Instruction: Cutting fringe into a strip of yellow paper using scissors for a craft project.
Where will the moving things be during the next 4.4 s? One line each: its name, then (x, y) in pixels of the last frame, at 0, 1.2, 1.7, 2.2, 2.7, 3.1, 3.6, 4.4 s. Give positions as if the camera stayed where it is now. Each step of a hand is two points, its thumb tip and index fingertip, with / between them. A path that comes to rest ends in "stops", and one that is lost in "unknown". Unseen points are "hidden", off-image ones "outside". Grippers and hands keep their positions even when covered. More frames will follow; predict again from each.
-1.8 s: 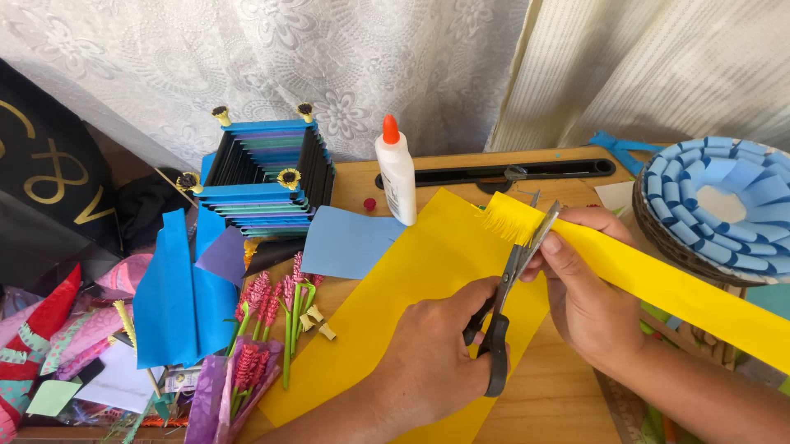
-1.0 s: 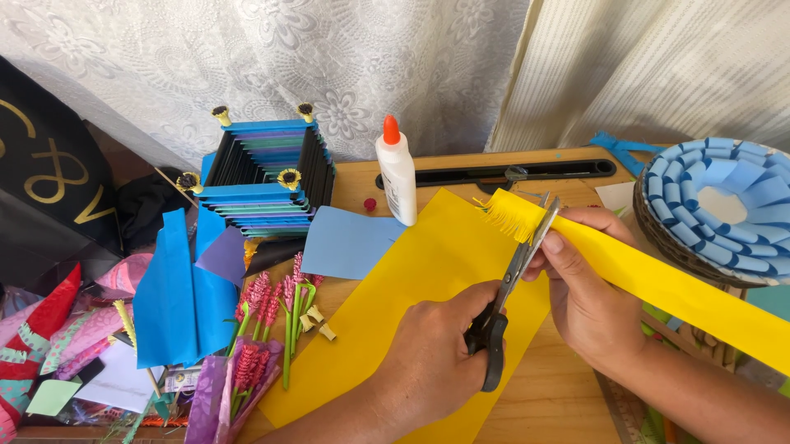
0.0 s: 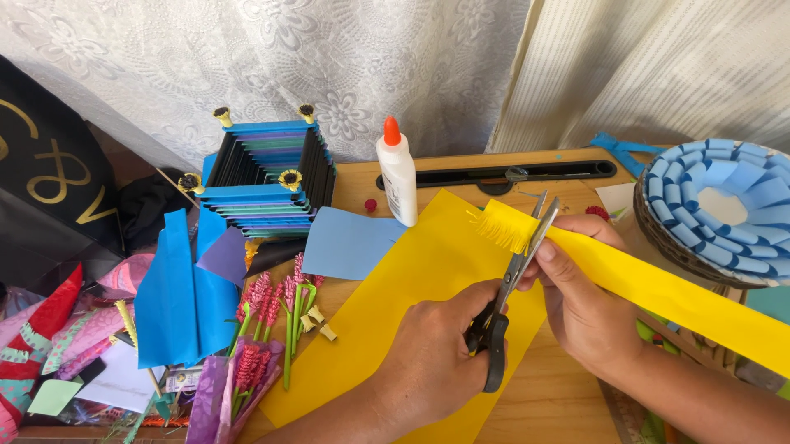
yellow paper strip: (637, 279) (632, 271) (631, 267) (631, 264) stops
left hand: (493, 343)/(508, 311) (496, 347)/(509, 295) (485, 341)/(500, 307) (486, 340)/(503, 302) (495, 348)/(508, 291) (493, 346)/(508, 294) (496, 345)/(509, 296) (489, 339)/(503, 302)

